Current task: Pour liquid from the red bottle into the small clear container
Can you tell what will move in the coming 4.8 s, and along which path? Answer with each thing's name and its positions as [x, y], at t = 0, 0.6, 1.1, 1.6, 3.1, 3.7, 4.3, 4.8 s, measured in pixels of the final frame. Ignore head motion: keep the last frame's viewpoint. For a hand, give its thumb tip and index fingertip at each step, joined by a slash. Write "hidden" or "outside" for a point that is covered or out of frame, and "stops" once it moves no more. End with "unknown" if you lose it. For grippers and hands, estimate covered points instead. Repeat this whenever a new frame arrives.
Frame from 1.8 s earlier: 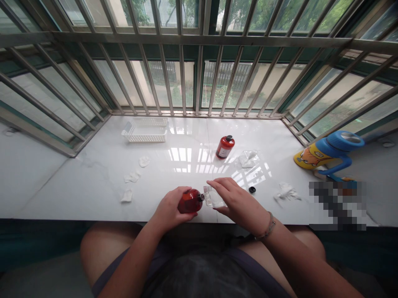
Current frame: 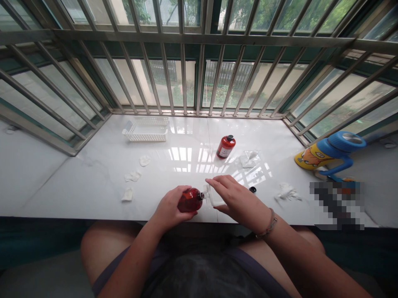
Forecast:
right hand: [218, 204]/[204, 182] [218, 204]/[204, 183] [218, 204]/[204, 183] [219, 202]/[204, 182] [220, 199]/[202, 182] [220, 197]/[202, 182] [218, 191]/[200, 181] [220, 189]/[200, 182]

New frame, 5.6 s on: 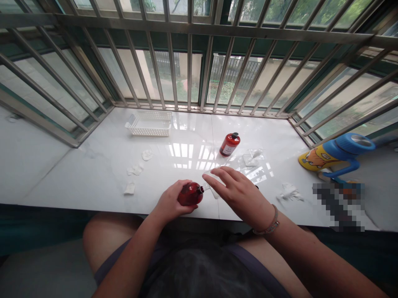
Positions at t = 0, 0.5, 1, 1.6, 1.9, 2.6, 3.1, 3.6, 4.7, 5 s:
small clear square container: [213, 190] [213, 189] [214, 188] [213, 188] [213, 188] [212, 186] [212, 186] [211, 185] [209, 181] [209, 181]
right hand: [222, 185]/[204, 177] [221, 185]/[204, 177] [221, 184]/[204, 177] [220, 184]/[203, 177] [219, 183]/[202, 177] [217, 184]/[201, 177] [216, 184]/[201, 177] stops

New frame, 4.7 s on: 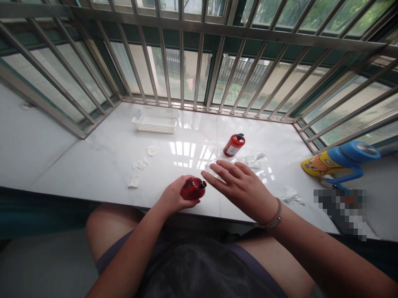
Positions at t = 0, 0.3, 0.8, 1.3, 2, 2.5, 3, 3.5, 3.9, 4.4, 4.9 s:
dark red bottle: [193, 189] [194, 189] [194, 190] [198, 190] [200, 189] [201, 189] [202, 190] [202, 190] [202, 190] [202, 190] [198, 191]
small clear square container: [215, 178] [215, 178] [215, 178] [218, 178] [218, 175] [218, 174] [218, 173] [219, 173] [219, 173] [225, 182] [235, 194]
left hand: [198, 201]/[195, 179] [198, 202]/[195, 179] [200, 202]/[196, 180] [204, 203]/[198, 180] [208, 204]/[201, 180] [209, 204]/[202, 180] [209, 204]/[202, 181] [209, 204]/[202, 181] [210, 204]/[203, 182] [210, 206]/[202, 181] [206, 203]/[197, 180]
right hand: [220, 180]/[204, 174] [220, 180]/[204, 174] [219, 180]/[203, 174] [222, 179]/[206, 173] [224, 179]/[207, 175] [224, 180]/[208, 175] [224, 181]/[209, 175] [225, 180]/[210, 175] [225, 181]/[209, 175] [231, 185]/[223, 172] [229, 200]/[238, 186]

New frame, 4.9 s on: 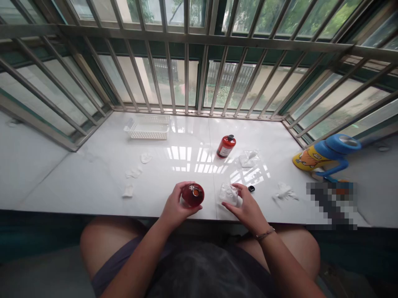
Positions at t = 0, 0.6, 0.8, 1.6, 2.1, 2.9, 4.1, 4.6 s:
black bottle cap: [251, 189] [252, 188] [252, 188] [216, 189] [193, 191] [191, 191] [191, 192] [194, 194]
left hand: [201, 207]/[191, 184] [197, 208]/[190, 186] [196, 207]/[188, 185] [202, 207]/[188, 177] [196, 200]/[192, 179] [198, 201]/[189, 193] [200, 202]/[190, 186] [198, 202]/[192, 185]
right hand: [224, 202]/[232, 186] [243, 196]/[244, 184] [250, 190]/[252, 184] [218, 192]/[216, 180] [193, 197]/[188, 182] [193, 201]/[192, 181] [194, 201]/[201, 192] [194, 198]/[194, 194]

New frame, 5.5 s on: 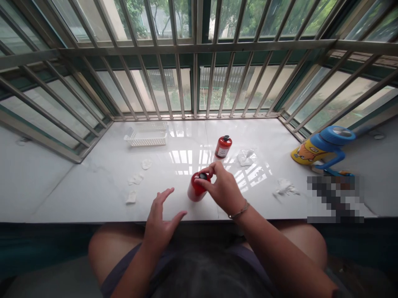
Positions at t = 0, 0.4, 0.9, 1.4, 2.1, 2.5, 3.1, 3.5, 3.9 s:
dark red bottle: [198, 187] [228, 162] [231, 162] stops
black bottle cap: [203, 176] [230, 155] [235, 153] stops
crumpled white tissue: [284, 186] [284, 186] [284, 186] [284, 186] [279, 192] [258, 186] [234, 191] stops
left hand: [182, 211]/[171, 193] [140, 227]/[140, 225] [146, 206]/[146, 206] [176, 198]/[175, 201] [160, 223]/[160, 223] [196, 220]/[199, 216] [226, 218]/[233, 202] stops
right hand: [199, 180]/[210, 176] [223, 156]/[235, 153] [252, 173]/[253, 171] [248, 216]/[247, 215] [284, 190]/[276, 187] [254, 190]/[254, 185] [231, 196]/[234, 184] [238, 198]/[246, 188] [236, 200]/[244, 187]

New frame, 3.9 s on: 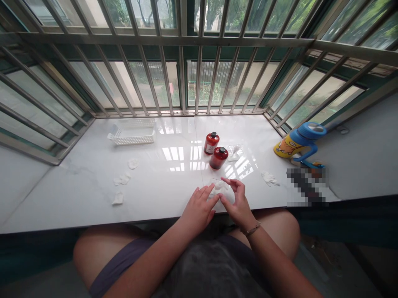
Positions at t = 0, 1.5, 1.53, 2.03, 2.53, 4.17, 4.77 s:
small clear square container: [218, 193] [218, 193] [218, 193] [218, 190] [221, 187] [239, 170] [239, 170]
crumpled white tissue: [220, 186] [219, 186] [219, 186] [219, 184] [226, 180] [241, 165] [241, 165]
left hand: [211, 210]/[221, 195] [210, 209]/[221, 196] [210, 209]/[221, 195] [209, 214]/[222, 195] [212, 227]/[220, 205] unknown
right hand: [222, 195]/[230, 183] [223, 194]/[230, 181] [223, 193]/[230, 182] [219, 187]/[225, 184] [227, 181]/[234, 180] [194, 245]/[190, 247] [200, 240]/[194, 235]

